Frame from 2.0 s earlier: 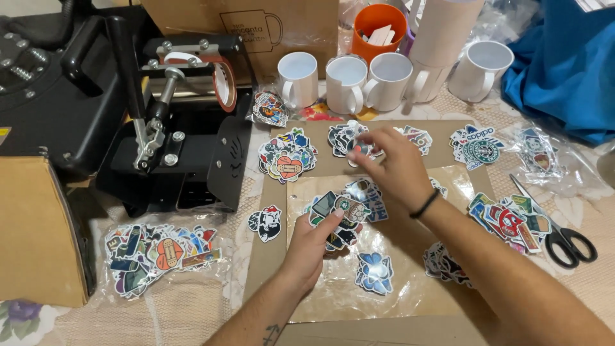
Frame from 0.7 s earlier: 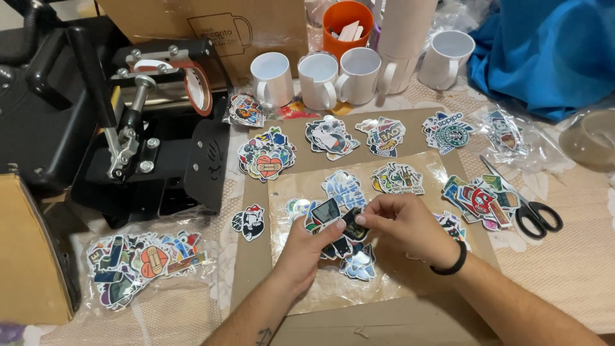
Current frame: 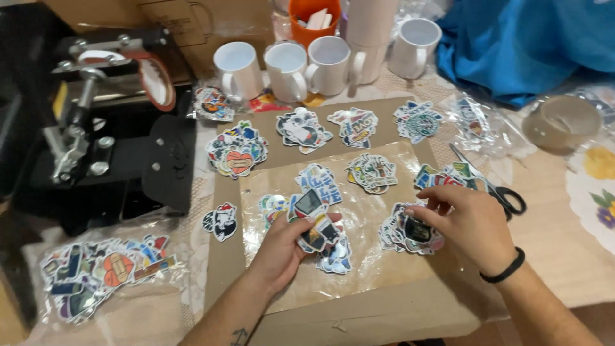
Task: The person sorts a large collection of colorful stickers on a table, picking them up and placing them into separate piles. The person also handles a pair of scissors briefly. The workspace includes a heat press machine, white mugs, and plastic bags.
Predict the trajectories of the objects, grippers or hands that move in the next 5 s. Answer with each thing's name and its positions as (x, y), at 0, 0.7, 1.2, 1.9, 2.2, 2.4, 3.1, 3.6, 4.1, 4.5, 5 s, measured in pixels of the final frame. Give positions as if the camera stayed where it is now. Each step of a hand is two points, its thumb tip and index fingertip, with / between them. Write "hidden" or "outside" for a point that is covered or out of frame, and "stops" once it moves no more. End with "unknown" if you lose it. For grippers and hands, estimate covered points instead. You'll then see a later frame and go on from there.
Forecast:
stack of assorted stickers: (313, 223) (305, 223) (316, 230) (236, 205) (242, 201) (255, 206) (261, 215) (260, 215) (257, 214) (259, 208) (267, 208)
black sticker with gold lettering: (417, 229) (378, 198) (417, 230) (413, 229) stops
gray-green cup-shaped sticker: (307, 202) (306, 202) (326, 214) (239, 153) (226, 160) stops
Lamborghini shield sticker: (326, 232) (311, 238) (319, 250) (239, 215) (251, 209) (266, 213) (439, 106) (431, 108) stops
red ladybug sticker: hidden hidden (309, 220) (236, 192) (246, 188) (257, 191) (274, 203) (287, 204) (302, 128) stops
round gray Nissan sticker: hidden hidden hidden hidden hidden hidden (260, 230) (253, 222) (253, 218) (263, 212) (274, 216)
light blue striped sticker: hidden hidden hidden (211, 197) (219, 196) (233, 198) (245, 201) (241, 203) (237, 201) (241, 203) (248, 203)
left hand: (314, 219)/(323, 207) (314, 214)/(320, 208) (328, 228)/(328, 214) (240, 190)/(245, 189) (250, 197)/(248, 186) (254, 196)/(258, 192) (267, 209)/(268, 202) (277, 212)/(273, 209) (256, 206)/(263, 198) (262, 203)/(262, 197) (267, 206)/(269, 194)
right hand: (411, 210)/(421, 200) (392, 207)/(373, 198) (410, 215)/(421, 202) (254, 141)/(255, 132) (259, 208)/(260, 190) (279, 207)/(273, 189) (448, 98)/(457, 92) (290, 193)/(289, 193) (299, 117)/(302, 105) (273, 224)/(276, 202) (287, 226)/(286, 202)

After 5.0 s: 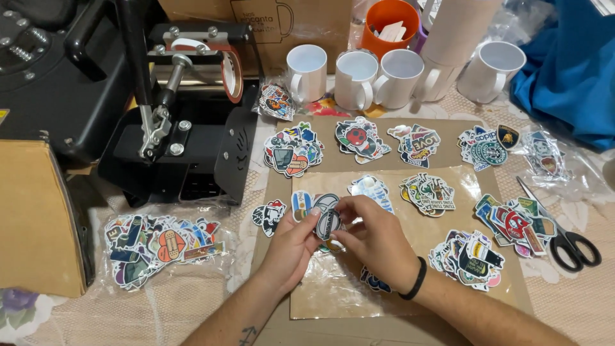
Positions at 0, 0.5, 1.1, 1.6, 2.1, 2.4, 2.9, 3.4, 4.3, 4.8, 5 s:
stack of assorted stickers: (315, 212) (309, 213) (318, 216) (324, 225) (319, 225) (326, 222) (330, 229) (336, 236) (337, 228) stops
round gray Nissan sticker: (328, 222) (338, 210) (485, 146) (493, 162) stops
light blue striped sticker: (301, 205) (294, 213) (299, 212) (366, 193) stops
left hand: (317, 211)/(318, 199) (320, 211)/(314, 199) (305, 210)/(326, 205) (335, 223)/(334, 220) (308, 209)/(332, 210) (330, 226)/(332, 213) (329, 220)/(330, 214) (335, 223)/(338, 224) (325, 219)/(327, 217) (319, 211)/(340, 198) (317, 209)/(332, 186)
right hand: (335, 234)/(337, 210) (344, 214)/(340, 210) (489, 147)/(498, 131) (373, 197)/(373, 184) (369, 185)/(371, 173) (354, 198)/(361, 185) (341, 217)/(346, 216) (354, 230)/(354, 221) (372, 243)/(375, 246) (350, 229)/(354, 227) (342, 223)/(343, 220)

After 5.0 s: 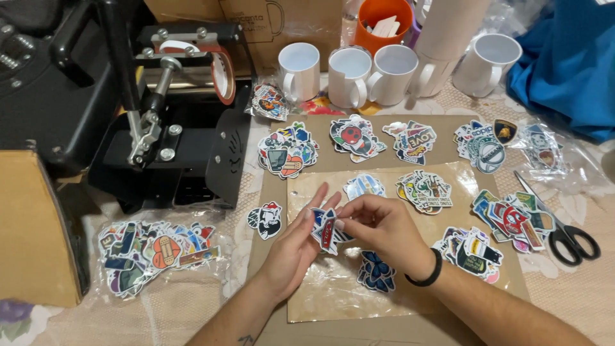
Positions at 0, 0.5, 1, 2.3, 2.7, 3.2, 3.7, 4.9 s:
stack of assorted stickers: (329, 230) (489, 145) (481, 147) stops
large clear bag of stickers: (159, 255) (159, 255) (159, 255) (171, 254) (178, 250) (178, 249) (147, 250) (137, 250)
thick stack of colorful stickers: hidden hidden hidden hidden hidden (202, 246) (316, 235) (307, 205)
orange heart bandage sticker: (163, 252) (163, 252) (163, 252) (163, 252) (163, 252) (181, 254) (289, 234) (301, 184)
left hand: (310, 209)/(326, 186) (302, 207)/(325, 196) (260, 236)/(241, 228) (186, 288)/(133, 233) (193, 279)/(138, 234) (198, 280)/(145, 234) (163, 275)/(150, 247) (301, 187)/(309, 181)
right hand: (336, 223)/(338, 220) (500, 133)/(502, 132) (323, 212)/(319, 201) (231, 233)/(204, 238) (209, 264)/(204, 228) (196, 252)/(208, 219) (308, 234)/(306, 229) (315, 189)/(299, 152)

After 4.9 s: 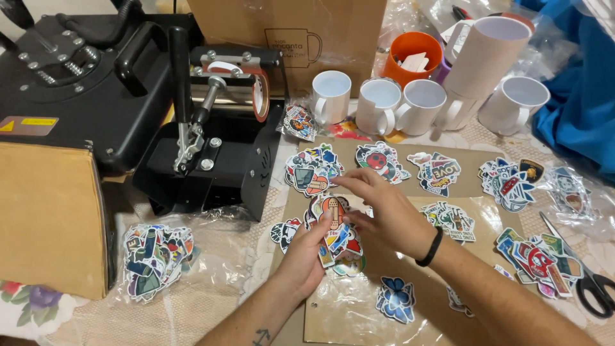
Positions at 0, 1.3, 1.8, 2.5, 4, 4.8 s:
orange heart bandage sticker: (332, 211) (319, 158) stops
orange and white sticker: hidden (324, 201) (326, 198) (347, 185) (317, 149) (317, 149)
left hand: (329, 213)/(336, 207) (330, 221)/(324, 204) (330, 214)/(328, 196) (326, 217)/(319, 214) (327, 215)/(319, 210) (333, 218)/(327, 208)
right hand: (343, 216)/(332, 179) (328, 194)/(315, 188) (339, 218)/(328, 204) (359, 189)/(357, 176) (336, 213)/(339, 196) (341, 214)/(351, 214)

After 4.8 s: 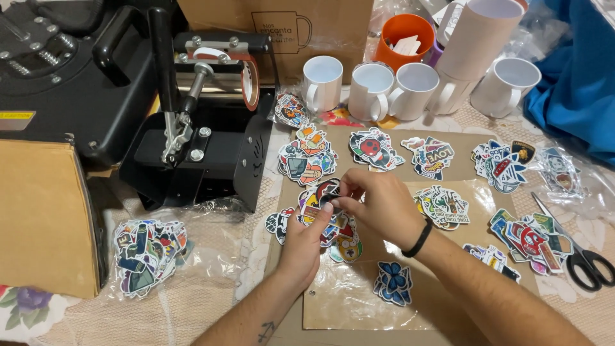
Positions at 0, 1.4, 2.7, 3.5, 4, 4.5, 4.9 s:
thick stack of colorful stickers: (323, 212) (333, 222) (339, 226) stops
vinyl record sticker: (332, 197) (378, 144) stops
white INSISTIR text sticker: hidden (346, 208) (435, 160) stops
small brown and white sticker: hidden hidden (358, 225) (367, 220) (387, 202) (316, 166) (316, 166)
left hand: (328, 205)/(322, 196) (343, 213)/(335, 209) (348, 225)/(340, 211) (352, 225)/(346, 213) (348, 226)/(338, 211) (352, 230)/(345, 214) (353, 225)/(349, 214)
right hand: (336, 201)/(347, 200) (354, 224)/(349, 203) (430, 161)/(438, 147) (369, 220)/(369, 210) (395, 200)/(384, 194) (328, 152)/(328, 141) (361, 237)/(355, 210)

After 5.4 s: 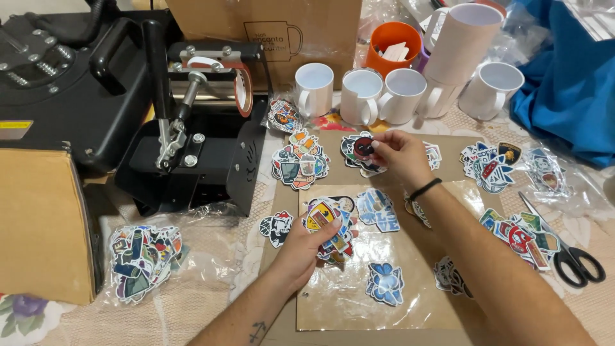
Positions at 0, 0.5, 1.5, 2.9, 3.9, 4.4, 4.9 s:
thick stack of colorful stickers: (329, 227) (328, 229) (327, 231) (329, 236) (321, 235) (303, 237) (319, 236)
brown rectangular sticker: (320, 220) (318, 219) (525, 232) (516, 232) stops
small clear bag with stickers: (546, 172) (546, 172) (546, 172) (549, 161) (552, 167) outside outside
left hand: (341, 220)/(333, 214) (336, 217)/(332, 214) (338, 230)/(336, 214) (337, 231)/(340, 222) (327, 230)/(331, 221) (310, 230)/(323, 236) (325, 234)/(328, 222)
right hand: (374, 143)/(373, 142) (340, 237)/(363, 235) (544, 247)/(540, 243) (558, 171)/(552, 164) (573, 162)/(576, 168) outside outside

